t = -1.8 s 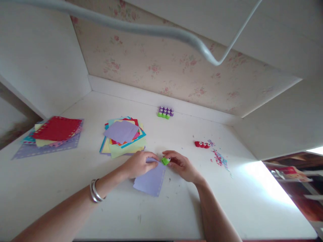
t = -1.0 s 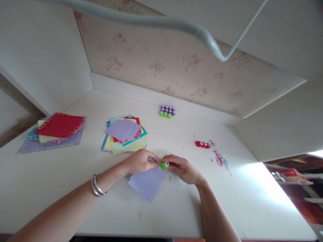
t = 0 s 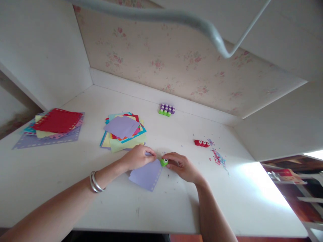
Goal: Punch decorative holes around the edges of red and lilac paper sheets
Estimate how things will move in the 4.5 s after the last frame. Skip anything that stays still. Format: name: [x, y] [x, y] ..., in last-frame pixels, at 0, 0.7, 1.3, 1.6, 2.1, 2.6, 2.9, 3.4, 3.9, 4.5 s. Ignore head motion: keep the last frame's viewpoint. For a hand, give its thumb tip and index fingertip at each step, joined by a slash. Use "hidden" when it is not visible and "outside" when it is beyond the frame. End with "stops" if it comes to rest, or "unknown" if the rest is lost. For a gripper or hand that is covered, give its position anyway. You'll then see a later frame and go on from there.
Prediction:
small lilac paper sheet: [146, 173] [148, 171] [150, 170] [151, 168] [153, 170] [153, 170] [153, 169] stops
green craft punch: [164, 162] [162, 159] [162, 158] [161, 158] [162, 158] [161, 159] [161, 159] [162, 159] [163, 160] [172, 163]
left hand: [156, 158]/[158, 158] [156, 154]/[158, 155] [155, 170]/[157, 161] [152, 178]/[154, 164] stops
right hand: [168, 166]/[163, 158] [166, 163]/[163, 156] [168, 157]/[163, 153] [165, 158]/[162, 156] [166, 156]/[162, 156] [164, 157]/[162, 156] [163, 157]/[164, 158] [164, 158]/[166, 158] [166, 157]/[165, 158] [173, 165]/[172, 160]

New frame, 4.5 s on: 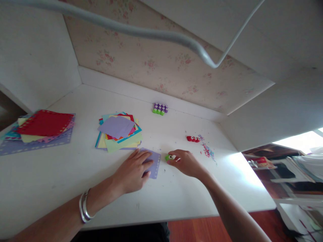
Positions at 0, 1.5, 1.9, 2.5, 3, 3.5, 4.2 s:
small lilac paper sheet: [151, 163] [153, 154] [151, 153] [152, 153] [151, 154] stops
green craft punch: [168, 158] [196, 127] [195, 134] [201, 135] stops
green craft punch: [162, 112] [162, 112] [162, 112] [162, 112] [162, 112] [164, 119] [167, 144]
left hand: [149, 172]/[155, 163] [149, 164]/[155, 161] [147, 163]/[153, 162] [147, 163]/[152, 161] [147, 158]/[145, 150] [146, 159]/[145, 146] [146, 155]/[148, 151]
right hand: [169, 160]/[167, 156] [198, 128]/[196, 126] [198, 134]/[195, 133] [206, 136]/[200, 133] [171, 118]/[169, 113] [165, 120]/[164, 117] [174, 144]/[171, 141]

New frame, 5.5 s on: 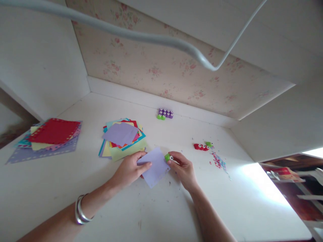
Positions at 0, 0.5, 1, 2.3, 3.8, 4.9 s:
green craft punch: [168, 158] [168, 158] [166, 160] [161, 169] [163, 171] [186, 163]
left hand: [152, 163]/[152, 160] [152, 163]/[151, 160] [152, 163]/[151, 159] [155, 174]/[159, 167] stops
right hand: [169, 162]/[170, 155] [169, 161]/[169, 155] [168, 164]/[168, 157] [166, 165]/[164, 166] [164, 167]/[168, 168] [188, 162]/[183, 158]

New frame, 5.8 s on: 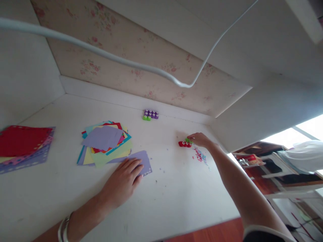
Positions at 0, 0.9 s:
left hand: [140, 175]/[145, 167] [132, 168]/[130, 158]
right hand: [191, 139]/[187, 139] [150, 122]/[148, 120]

